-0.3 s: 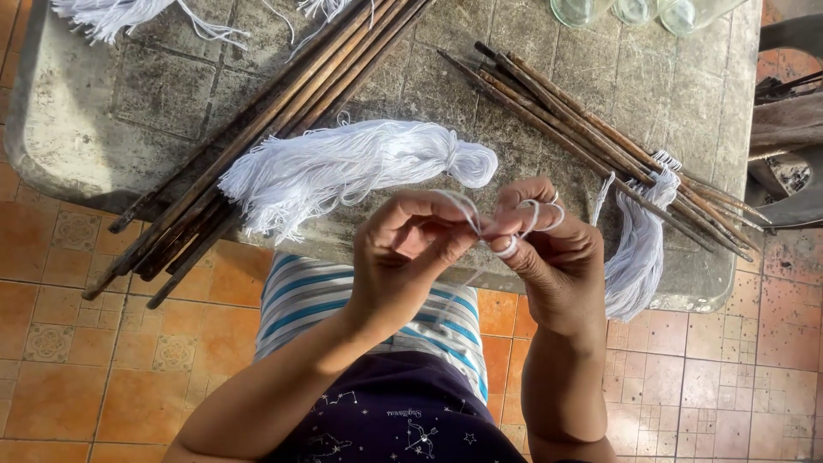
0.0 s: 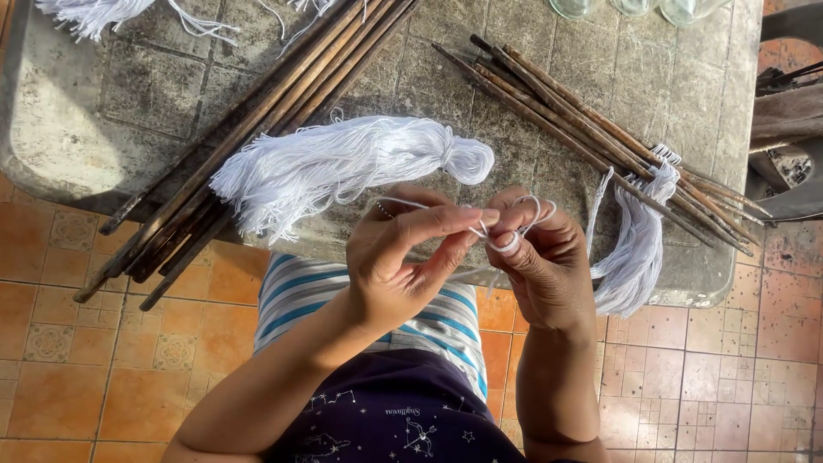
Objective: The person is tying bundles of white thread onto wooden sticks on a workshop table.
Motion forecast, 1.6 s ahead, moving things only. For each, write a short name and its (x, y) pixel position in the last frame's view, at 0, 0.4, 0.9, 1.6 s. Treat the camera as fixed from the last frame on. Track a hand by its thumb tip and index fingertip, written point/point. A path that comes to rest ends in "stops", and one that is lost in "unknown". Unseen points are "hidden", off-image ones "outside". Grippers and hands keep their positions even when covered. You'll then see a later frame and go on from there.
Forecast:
right hand: (499, 238)/(504, 236) (501, 216)/(507, 212) (489, 238)/(492, 234) (490, 232)/(491, 230)

